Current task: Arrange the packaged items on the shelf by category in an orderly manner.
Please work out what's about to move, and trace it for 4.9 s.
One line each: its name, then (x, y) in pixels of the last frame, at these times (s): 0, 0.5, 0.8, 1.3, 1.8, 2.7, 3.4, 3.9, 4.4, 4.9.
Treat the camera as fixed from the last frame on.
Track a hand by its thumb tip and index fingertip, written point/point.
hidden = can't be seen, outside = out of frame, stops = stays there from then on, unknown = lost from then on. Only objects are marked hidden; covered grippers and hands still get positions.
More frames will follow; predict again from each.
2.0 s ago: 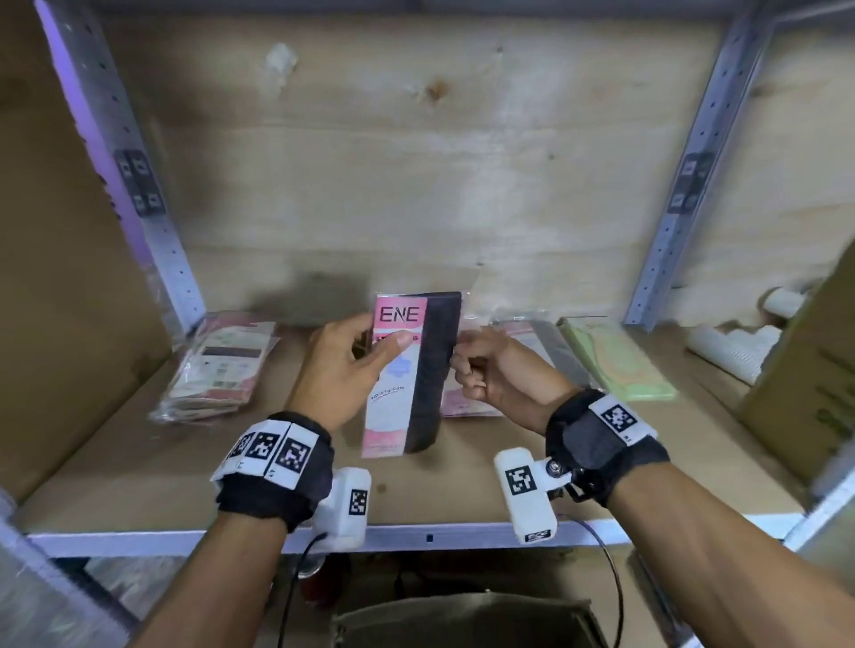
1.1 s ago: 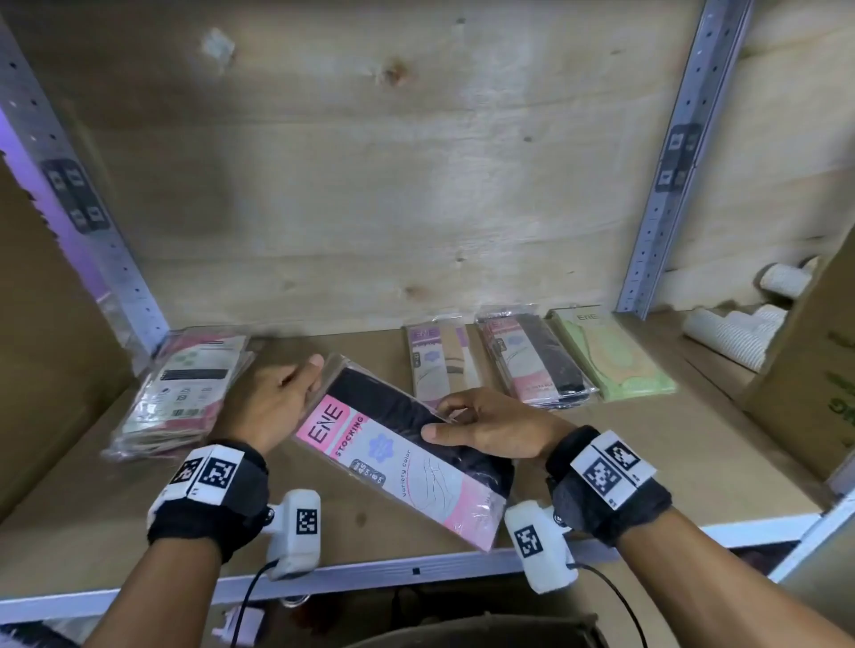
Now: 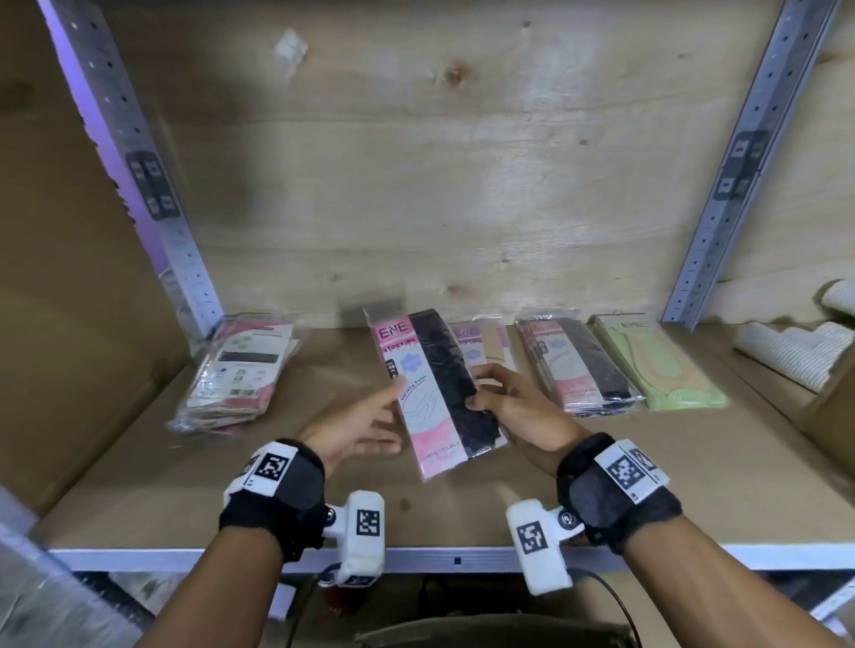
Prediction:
black stockings packet with pink label: (434, 389) (420, 384) (476, 338) (559, 343) (562, 357) (575, 356) stops
beige stockings packet with pink label: (242, 365) (242, 365) (242, 365) (242, 365) (242, 365) (242, 365) (242, 353) (303, 384) (395, 368) (458, 418)
left hand: (408, 379)/(407, 403) (412, 426)/(413, 412) (471, 384)/(466, 363) (582, 372)/(555, 361) (571, 387)/(547, 367) (350, 362)/(352, 364) (214, 359)/(217, 363) (246, 370)/(247, 372) (367, 327)/(371, 343) (412, 369)/(415, 368)
right hand: (468, 404)/(467, 381) (442, 413)/(444, 380) (508, 365)/(521, 344) (609, 361)/(619, 342) (619, 382)/(615, 371) (464, 370)/(462, 372) (230, 384)/(253, 377) (311, 392)/(314, 385) (436, 417)/(418, 389) (489, 407)/(483, 391)

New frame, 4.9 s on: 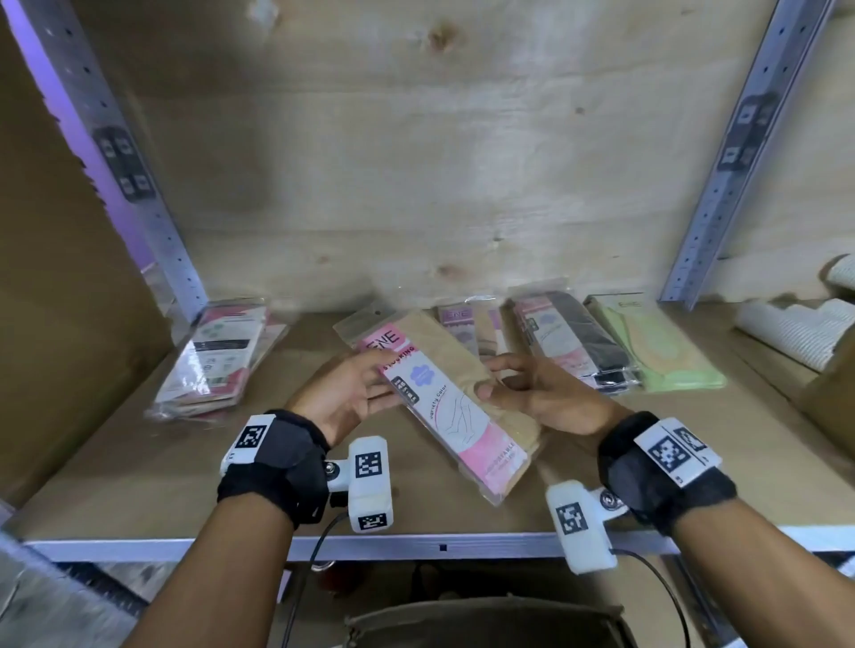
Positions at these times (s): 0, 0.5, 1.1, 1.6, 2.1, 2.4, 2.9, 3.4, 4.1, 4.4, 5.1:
beige stockings packet with pink label: (448, 404) (451, 425) (418, 427) (415, 375) (395, 360) (387, 362) (383, 362) (379, 362) (390, 332) stops
beige stockings packet with pink label: (216, 353) (216, 353) (216, 353) (216, 353) (216, 353) (216, 353) (216, 353) (216, 353) (216, 353) (204, 354) (234, 364)
left hand: (398, 353)/(402, 352) (368, 346)/(369, 364) (345, 334)/(354, 358) (339, 331)/(355, 363) (394, 404)/(377, 392) (389, 398)/(365, 390) (368, 398)/(355, 384) (365, 398)/(353, 385) (234, 361)/(246, 363) (181, 367)/(189, 368) (195, 358)/(188, 369)
right hand: (478, 392)/(472, 376) (484, 412)/(468, 389) (458, 420)/(448, 412) (455, 390)/(444, 375) (416, 400)/(420, 373) (408, 397)/(418, 358) (395, 392)/(418, 377) (390, 393)/(416, 379) (315, 359)/(320, 358) (226, 363)/(246, 379) (258, 380)/(261, 376)

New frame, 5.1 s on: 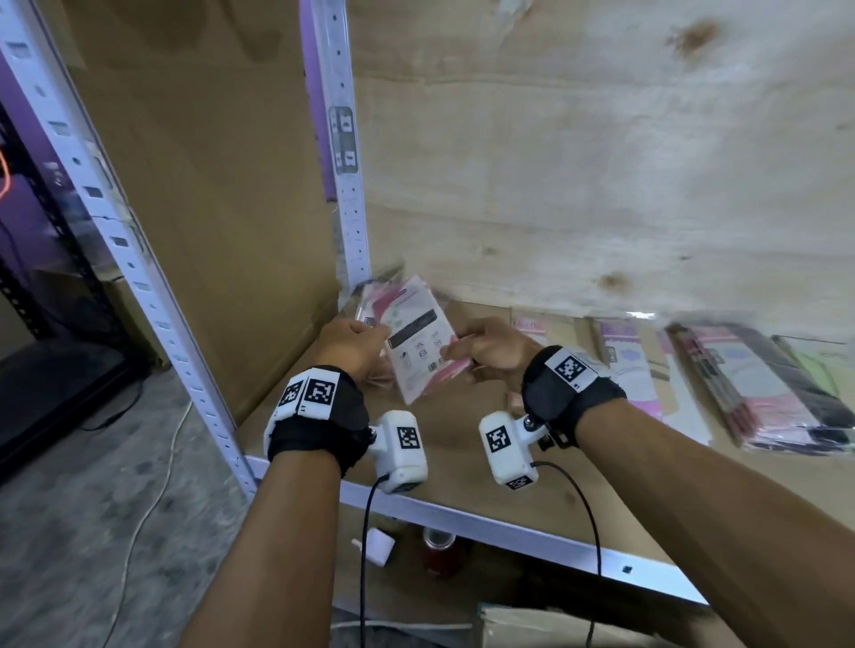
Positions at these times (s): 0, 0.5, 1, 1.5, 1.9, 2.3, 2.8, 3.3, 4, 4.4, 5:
beige stockings packet with pink label: (419, 338) (520, 334) (606, 390) (622, 414) (627, 430) (620, 428) (608, 419) (582, 353) (554, 356) (553, 361) (561, 347)
left hand: (392, 326)/(385, 335) (490, 306)/(494, 315) (577, 355)/(581, 350) (521, 324)/(516, 351) (549, 325)/(523, 359) (539, 323)/(518, 363) (516, 314)/(519, 346) (582, 376)/(560, 387) (533, 395)/(529, 380) (531, 399)/(524, 382) (408, 329)/(414, 332)
right hand: (446, 357)/(447, 354) (572, 392)/(555, 358) (655, 393)/(647, 384) (681, 410)/(664, 397) (688, 422)/(668, 408) (683, 420)/(661, 408) (669, 416)/(651, 405) (625, 371)/(625, 368) (568, 388)/(590, 372) (569, 392)/(584, 384) (517, 350)/(515, 346)

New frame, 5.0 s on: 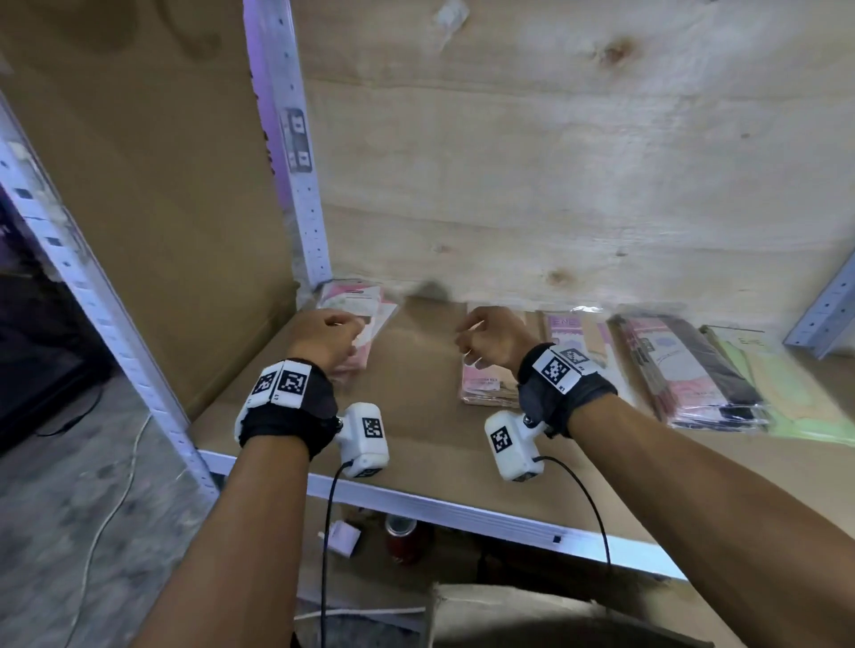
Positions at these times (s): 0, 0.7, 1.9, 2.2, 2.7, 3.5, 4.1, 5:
beige stockings packet with pink label: (350, 307) (338, 328) (474, 354) (521, 371) (561, 410) (536, 415) (525, 369) (514, 360)
left hand: (356, 324)/(361, 327) (306, 337)/(309, 339) (443, 337)/(448, 332) (478, 347)/(482, 338) (476, 331)/(479, 352) (465, 317)/(480, 341) (526, 365)/(516, 363) (497, 359)/(495, 356)
right hand: (460, 342)/(457, 339) (361, 363)/(365, 362) (543, 357)/(550, 347) (569, 383)/(563, 365) (619, 403)/(610, 390) (601, 410)/(591, 400) (580, 373)/(579, 368) (577, 392)/(583, 385)

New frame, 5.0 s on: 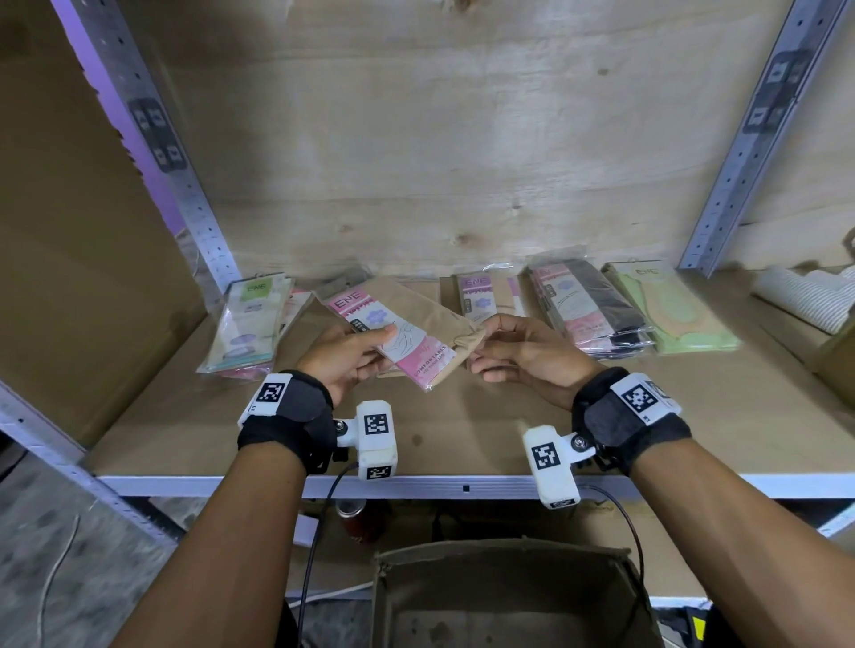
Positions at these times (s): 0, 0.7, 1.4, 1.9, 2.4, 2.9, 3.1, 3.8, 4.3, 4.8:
beige stockings packet with pink label: (401, 327) (416, 336) (435, 300) (405, 318) (407, 320) (406, 304) stops
green packet of grey foot socks: (248, 322) (248, 322) (248, 322) (248, 322) (248, 322) (248, 322) (248, 322) (252, 323) (288, 315) (359, 298)
left hand: (396, 329)/(395, 326) (408, 332)/(405, 326) (423, 363)/(419, 353) (394, 356)/(382, 344) (391, 360)/(383, 348) (345, 316)/(343, 322) (286, 320)/(286, 318) (237, 352)/(231, 364) (268, 304)/(275, 332) (327, 266)/(341, 278)
right hand: (472, 347)/(474, 340) (470, 364)/(469, 357) (471, 355)/(472, 342) (426, 347)/(439, 326) (425, 353)/(432, 334) (417, 320)/(419, 308) (372, 307)/(366, 310) (279, 340)/(285, 332) (310, 322)/(318, 306) (458, 331)/(423, 309)

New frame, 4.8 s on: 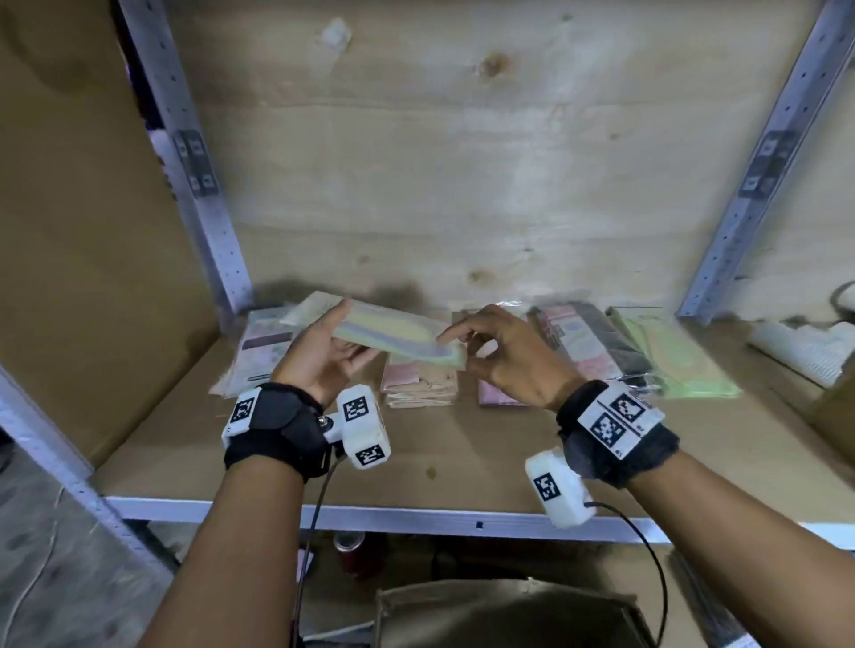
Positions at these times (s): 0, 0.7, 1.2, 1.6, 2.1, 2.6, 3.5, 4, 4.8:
green packet of grey foot socks: (381, 329) (508, 380) (508, 401) (508, 360) (470, 350) (590, 301) (687, 345) stops
left hand: (356, 297)/(366, 308) (466, 337)/(463, 337) (437, 331)/(436, 339) (496, 371)/(487, 369) (453, 392)/(455, 380) (579, 343)/(561, 336) (680, 362)/(654, 346) (680, 370)/(652, 347) (571, 312)/(566, 324)
right hand: (479, 367)/(446, 343) (534, 368)/(527, 353) (547, 391)/(538, 379) (533, 363)/(539, 356) (503, 392)/(501, 362) (623, 334)/(630, 331) (733, 376)/(721, 363) (733, 382)/(722, 367) (687, 335)/(676, 333)

